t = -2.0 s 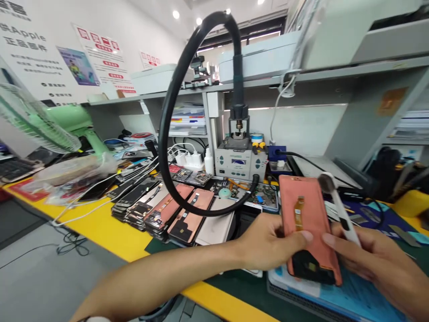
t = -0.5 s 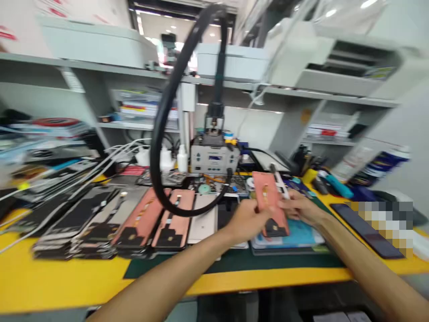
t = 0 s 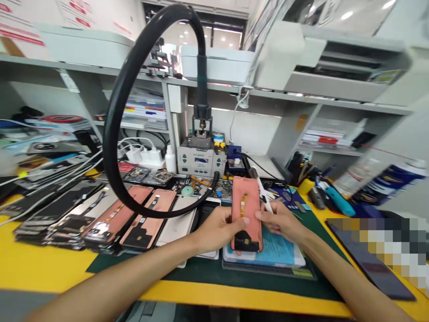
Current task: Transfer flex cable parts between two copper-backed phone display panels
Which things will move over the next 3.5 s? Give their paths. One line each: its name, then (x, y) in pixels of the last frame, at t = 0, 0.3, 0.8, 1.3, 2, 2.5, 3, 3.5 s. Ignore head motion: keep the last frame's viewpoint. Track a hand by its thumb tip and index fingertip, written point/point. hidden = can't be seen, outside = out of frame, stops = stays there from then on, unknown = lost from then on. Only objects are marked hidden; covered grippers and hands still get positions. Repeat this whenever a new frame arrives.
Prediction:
white cleaning brush: (263, 192) (267, 193) (269, 192) (262, 192) (268, 191) (268, 192) (264, 197) (267, 218)
left hand: (256, 220)/(252, 234) (253, 223)/(248, 234) (249, 225)/(247, 231) (250, 224)/(247, 231) (251, 225)/(250, 230) (248, 226)/(245, 230) (249, 227)/(245, 233) (246, 226)/(244, 234)
right hand: (257, 214)/(270, 221) (260, 219)/(265, 226) (262, 203)/(275, 223) (259, 204)/(269, 219) (262, 208)/(272, 220) (262, 207)/(273, 220) (261, 197)/(266, 212) (270, 216)/(280, 237)

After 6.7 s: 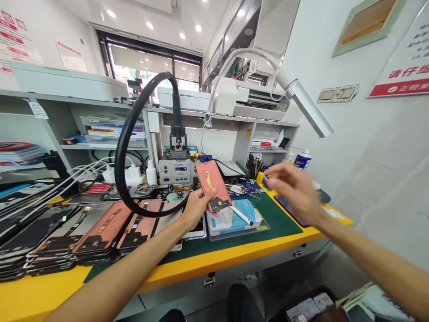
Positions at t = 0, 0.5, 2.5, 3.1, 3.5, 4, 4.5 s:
copper-backed phone display panel: (213, 186) (216, 184) (225, 185) (227, 187) (231, 180) (229, 180) (227, 183)
copper-backed phone display panel: (104, 228) (104, 228) (64, 223) (119, 253) (211, 185) (208, 189) (206, 189)
left hand: (217, 190)/(216, 196) (216, 189)/(211, 203) (67, 211)/(62, 222) (118, 256)/(124, 229) (214, 182)/(209, 173) (211, 181)/(207, 178) (208, 181)/(205, 177)
right hand: (255, 176)/(251, 172) (215, 184)/(215, 187) (223, 183)/(219, 183) (223, 180)/(218, 183) (228, 181)/(226, 175) (226, 179)/(222, 175) (224, 183)/(220, 178)

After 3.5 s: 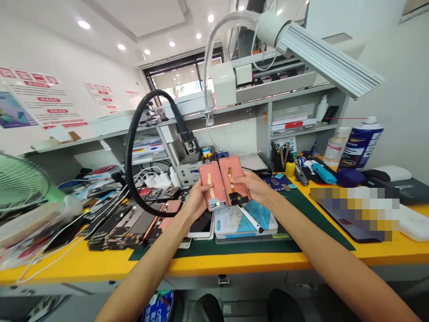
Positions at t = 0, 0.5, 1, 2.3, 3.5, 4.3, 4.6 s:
copper-backed phone display panel: (235, 180) (230, 181) (227, 184) (226, 185) (226, 186) (222, 191) (221, 191)
copper-backed phone display panel: (213, 186) (208, 189) (204, 189) (203, 189) (203, 190) (201, 191) (200, 192)
left hand: (215, 183)/(213, 174) (210, 183)/(209, 179) (207, 183)/(206, 179) (206, 184)/(205, 179) (205, 184)/(205, 180) (208, 184)/(208, 179) (205, 184)/(209, 177)
right hand: (230, 181)/(228, 175) (224, 180)/(223, 175) (222, 185)/(221, 179) (221, 186)/(220, 181) (222, 186)/(220, 181) (217, 186)/(214, 183) (217, 184)/(215, 178)

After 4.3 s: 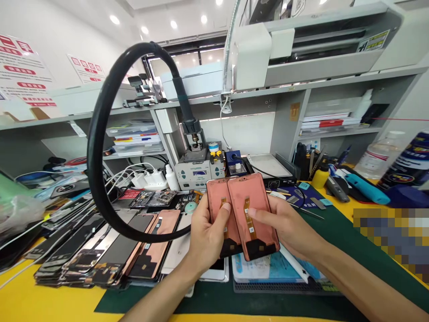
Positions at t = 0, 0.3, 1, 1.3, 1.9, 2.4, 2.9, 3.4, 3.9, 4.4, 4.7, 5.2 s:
copper-backed phone display panel: (253, 216) (252, 216) (245, 224) (242, 225) (242, 226) (242, 227) (244, 223) (251, 216) (259, 211) (259, 215) (258, 217) (259, 225)
copper-backed phone display panel: (222, 217) (223, 222) (221, 225) (221, 225) hidden hidden (219, 222) (214, 210) (227, 220) (232, 224) (231, 226) (237, 228)
left hand: (228, 202)/(227, 192) (226, 203)/(230, 191) (228, 210)/(234, 195) (230, 213)/(235, 197) (228, 212)/(234, 197) (229, 212)/(235, 198) (233, 210)/(235, 201) (209, 193)/(212, 193) (219, 200)/(222, 190) (226, 203)/(229, 193) (222, 203)/(226, 193) (226, 207)/(232, 209)
right hand: (247, 208)/(237, 200) (247, 205)/(238, 191) (243, 215)/(233, 199) (241, 218)/(233, 206) (239, 220)/(232, 212) (240, 219)/(233, 213) (242, 215)/(232, 205) (248, 202)/(238, 199) (252, 198)/(243, 196) (249, 200)/(237, 199) (249, 200)/(237, 197) (247, 204)/(232, 201)

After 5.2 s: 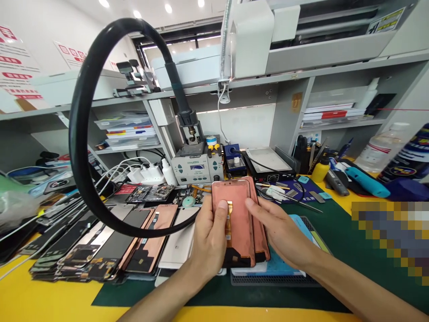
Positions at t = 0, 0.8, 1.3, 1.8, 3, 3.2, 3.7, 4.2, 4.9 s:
copper-backed phone display panel: (234, 224) (241, 225) (242, 225) (242, 226) (243, 226) (243, 226) (243, 226) (239, 215) (237, 209)
left hand: (223, 202)/(230, 204) (229, 206)/(231, 204) (231, 207)/(229, 207) (232, 208)/(231, 205) (231, 208)/(231, 208) (231, 208)/(231, 209) (231, 207)/(231, 208) (230, 216)/(229, 213) (227, 212)/(228, 211)
right hand: (245, 199)/(229, 196) (243, 202)/(229, 199) (244, 201)/(230, 199) (245, 203)/(231, 195) (244, 201)/(234, 205) (244, 202)/(234, 206) (243, 202)/(237, 211) (248, 211)/(231, 204) (250, 212)/(243, 219)

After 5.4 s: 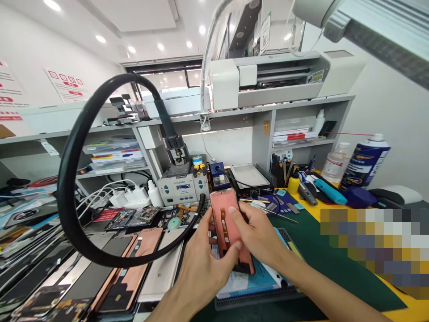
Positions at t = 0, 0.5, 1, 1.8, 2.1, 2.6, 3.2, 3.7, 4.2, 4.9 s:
copper-backed phone display panel: (236, 230) (231, 240) (198, 218) (194, 232) (205, 215) (205, 212) (212, 205) (216, 200) (211, 201) (202, 223)
copper-backed phone display panel: (230, 231) (233, 237) hidden hidden (199, 216) (201, 213) (195, 214) (172, 214) (178, 221) (192, 223)
left hand: (234, 241)/(214, 207) (240, 249)/(220, 206) (184, 212)/(207, 203) (166, 231)/(212, 213) (200, 220)/(206, 198) (200, 213)/(205, 195) (189, 204)/(199, 202) (169, 195)/(189, 198) (177, 200)/(195, 200) (192, 207)/(202, 202)
right hand: (232, 207)/(233, 222) (231, 217)/(235, 232) (221, 217)/(220, 238) (205, 276)/(206, 292) (200, 270)/(205, 229) (207, 252)/(205, 228) (218, 227)/(212, 228) (219, 226)/(212, 223) (211, 233)/(210, 226) (204, 265)/(206, 235)

